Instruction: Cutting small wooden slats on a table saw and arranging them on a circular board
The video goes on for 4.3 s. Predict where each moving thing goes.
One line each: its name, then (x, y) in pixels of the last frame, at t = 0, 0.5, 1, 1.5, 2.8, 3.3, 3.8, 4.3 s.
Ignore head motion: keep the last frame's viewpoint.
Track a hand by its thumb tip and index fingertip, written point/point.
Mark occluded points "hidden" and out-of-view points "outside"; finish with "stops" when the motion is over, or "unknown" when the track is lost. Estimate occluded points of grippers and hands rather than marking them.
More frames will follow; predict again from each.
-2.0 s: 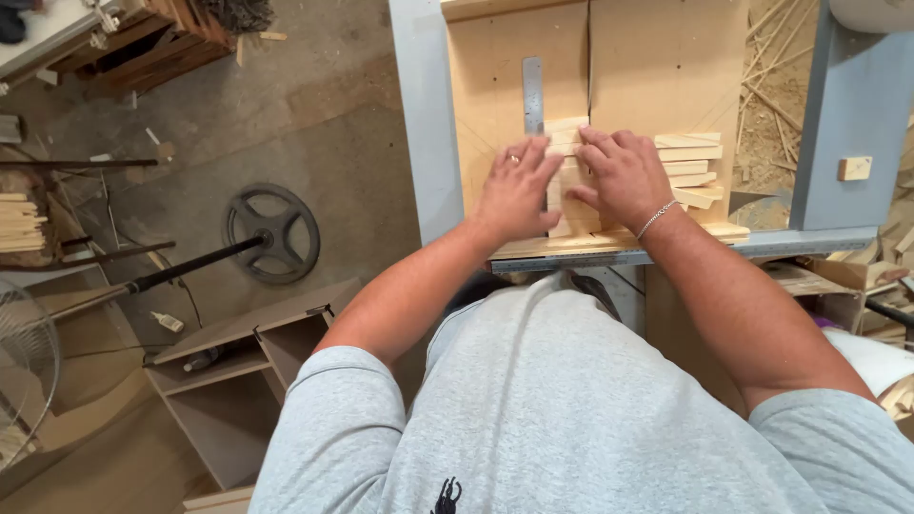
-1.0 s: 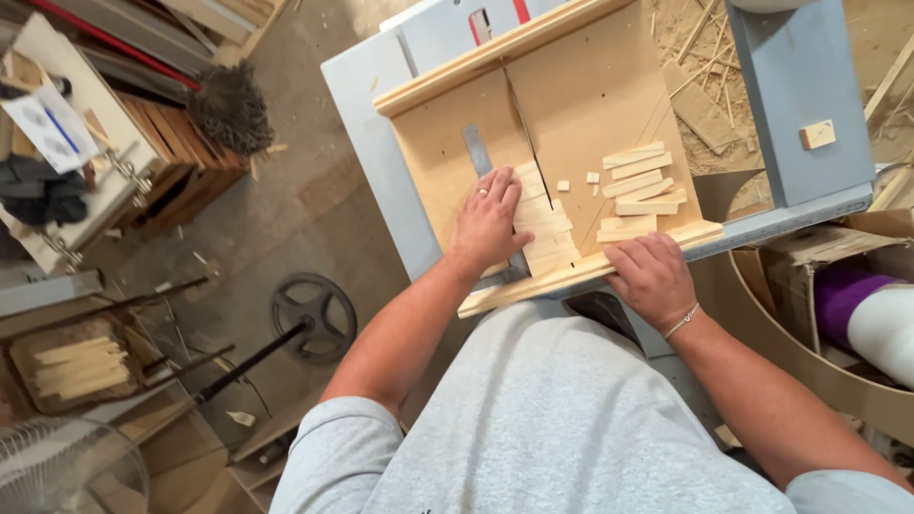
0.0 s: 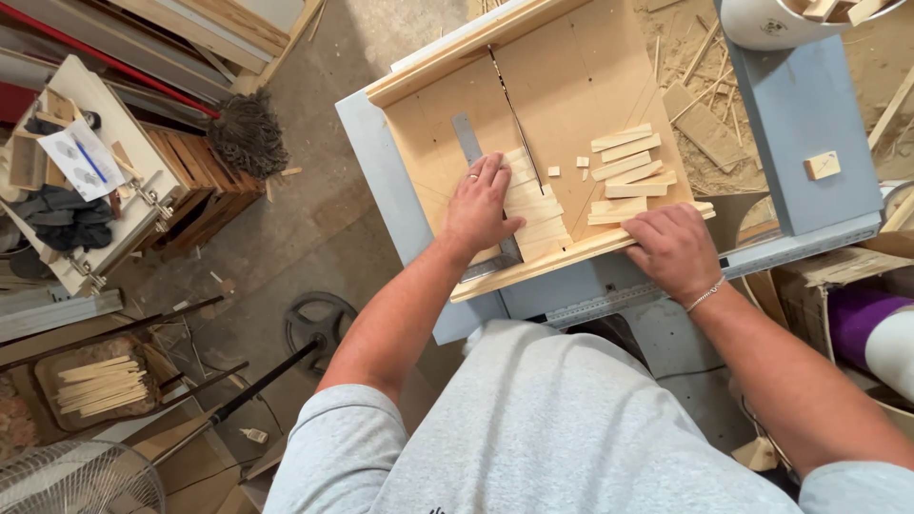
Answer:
wooden crosscut sled: (531, 131) (521, 128) (514, 111) (505, 76) (554, 209) (558, 200) stops
metal try square: (471, 150) (468, 141) (464, 126) (448, 89) (510, 264) stops
row of wooden slats: (536, 207) (531, 195) (524, 181) (507, 142) (549, 279) stops
left hand: (519, 227)/(507, 171) (514, 216)/(502, 159) (509, 203)/(497, 145) (497, 159)/(483, 103) (541, 333)/(531, 290) (472, 311)/(491, 297) (580, 293)/(589, 277) (606, 259)/(605, 241)
right hand: (623, 245)/(626, 227) (618, 228)/(620, 212) (616, 212)/(615, 196) (595, 176)/(602, 156) (637, 326)/(639, 306) (644, 318)/(640, 298) (640, 324)/(645, 306) (644, 327)/(642, 311)

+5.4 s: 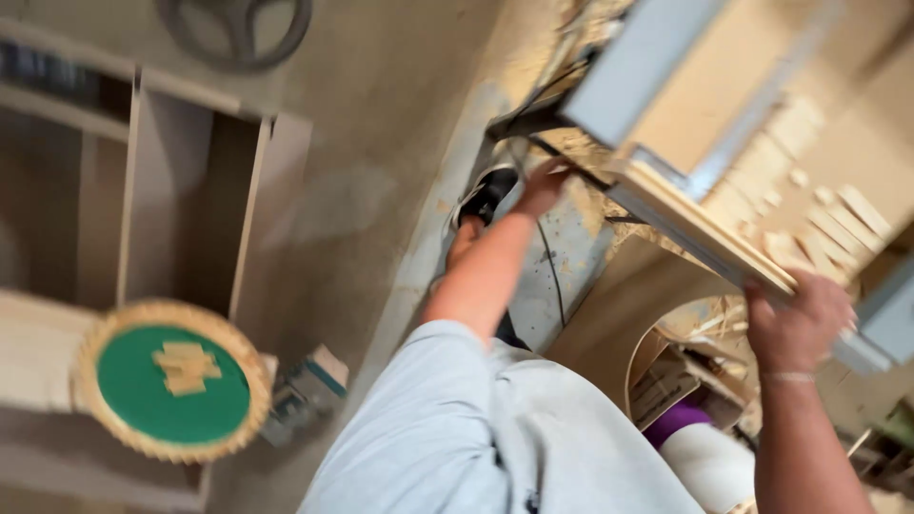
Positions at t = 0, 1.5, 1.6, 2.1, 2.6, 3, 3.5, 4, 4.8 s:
tapered wooden slat: hidden (796, 136) (812, 143) outside outside outside (842, 212) outside (737, 129)
tapered wooden slat: hidden hidden (824, 216) outside outside outside (882, 203) outside (771, 131)
left hand: (573, 169)/(577, 160) (774, 126)/(800, 112) (791, 134)/(816, 127) outside outside outside (857, 217)/(850, 200) (898, 215)/outside (768, 128)/(757, 130)
right hand: (751, 281)/(778, 277) (801, 232)/(809, 230) (812, 217)/(835, 202) outside outside outside outside/(897, 178) outside (774, 154)/(798, 129)

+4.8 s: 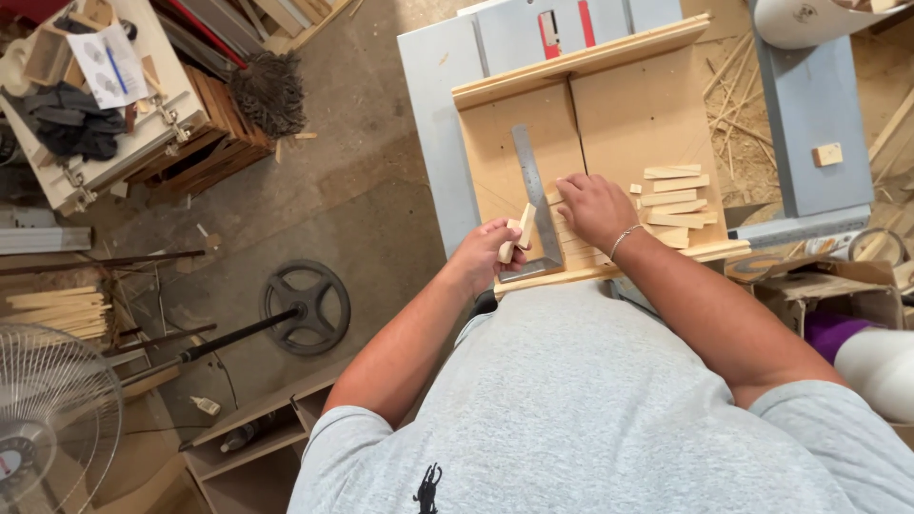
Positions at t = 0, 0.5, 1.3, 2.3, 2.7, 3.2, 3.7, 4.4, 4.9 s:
tapered wooden slat: (508, 241) (482, 253) (517, 467) outside outside outside hidden hidden outside
tapered wooden slat: (526, 226) (490, 232) (506, 459) outside outside hidden hidden hidden hidden
tapered wooden slat: hidden (563, 197) (521, 450) outside outside outside (427, 513) outside outside
left hand: (518, 232)/(523, 227) (497, 246)/(495, 235) (525, 461)/(511, 451) outside outside outside outside stops
right hand: (560, 210)/(559, 188) (564, 205)/(563, 189) (528, 447)/(516, 445) outside outside outside (425, 513)/(423, 509) outside outside

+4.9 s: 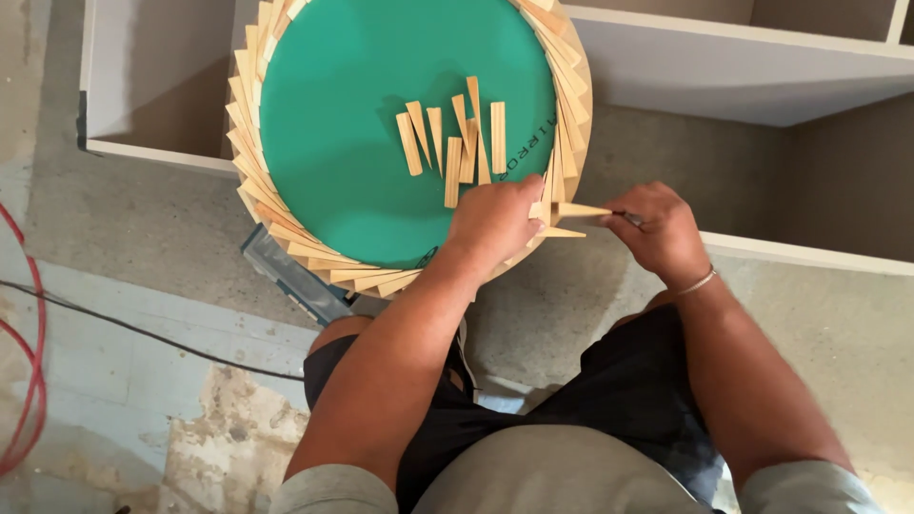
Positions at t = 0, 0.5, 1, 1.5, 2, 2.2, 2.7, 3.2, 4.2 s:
tapered wooden slat: (577, 211) (581, 210) (585, 216) (570, 209) (560, 213) (556, 212) (577, 209) (581, 212) (587, 199)
tapered wooden slat: hidden hidden hidden hidden hidden hidden (595, 192) (589, 183) (597, 173)
left hand: (539, 226)/(532, 200) (542, 227)/(554, 210) (540, 228)/(542, 209) (540, 228)/(551, 207) (543, 227)/(555, 203) (546, 228)/(553, 211) stops
right hand: (601, 219)/(605, 210) (587, 218)/(592, 202) (595, 219)/(593, 214) (584, 210)/(586, 211) (562, 220)/(566, 206) (549, 217)/(566, 207) (623, 192)/(631, 197) (608, 187)/(617, 175) (654, 176)/(666, 162)

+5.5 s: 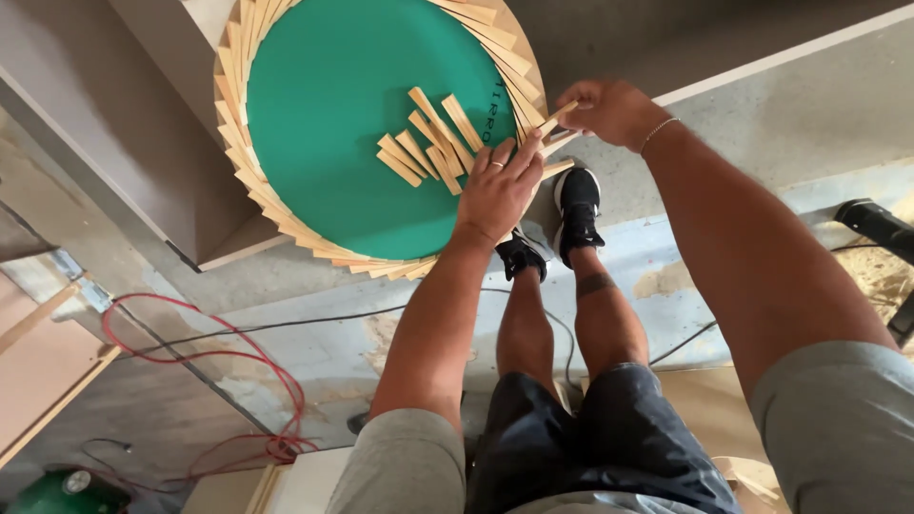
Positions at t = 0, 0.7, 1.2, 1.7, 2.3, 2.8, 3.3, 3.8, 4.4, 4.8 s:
right hand: (561, 118)/(558, 110) (559, 115)/(559, 109) (559, 120)/(560, 104) (596, 281)/(601, 277) (570, 287)/(569, 280) (574, 226)/(566, 231) (569, 179)/(570, 168) (620, 132)/(579, 136) (582, 103)/(582, 107) (565, 108)/(562, 118)

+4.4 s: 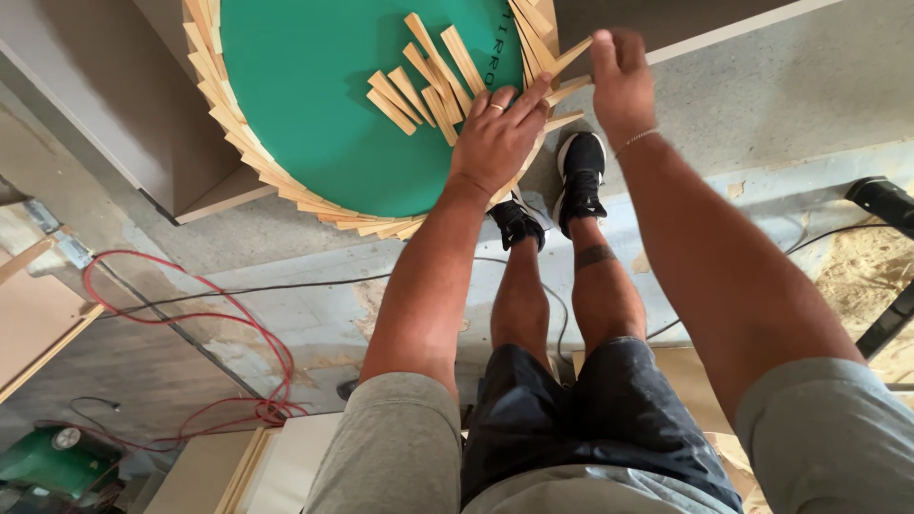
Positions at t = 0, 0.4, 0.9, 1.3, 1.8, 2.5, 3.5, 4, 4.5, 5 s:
tapered wooden slat: (570, 87) (569, 86) (563, 121) (567, 126) (704, 292) outside outside outside outside outside
tapered wooden slat: (571, 56) (567, 69) (579, 109) (596, 121) (753, 303) outside outside outside outside outside
tapered wooden slat: (564, 120) (565, 118) (563, 134) (579, 143) (680, 322) outside outside outside outside outside
left hand: (533, 108)/(540, 108) (531, 115)/(540, 105) (544, 118)/(534, 130) (567, 145)/(558, 143) (696, 308)/(675, 287) outside outside outside outside outside
right hand: (602, 35)/(600, 43) (582, 41)/(577, 54) (579, 93)/(586, 99) (586, 117)/(598, 114) (714, 314)/(720, 295) outside outside outside outside outside

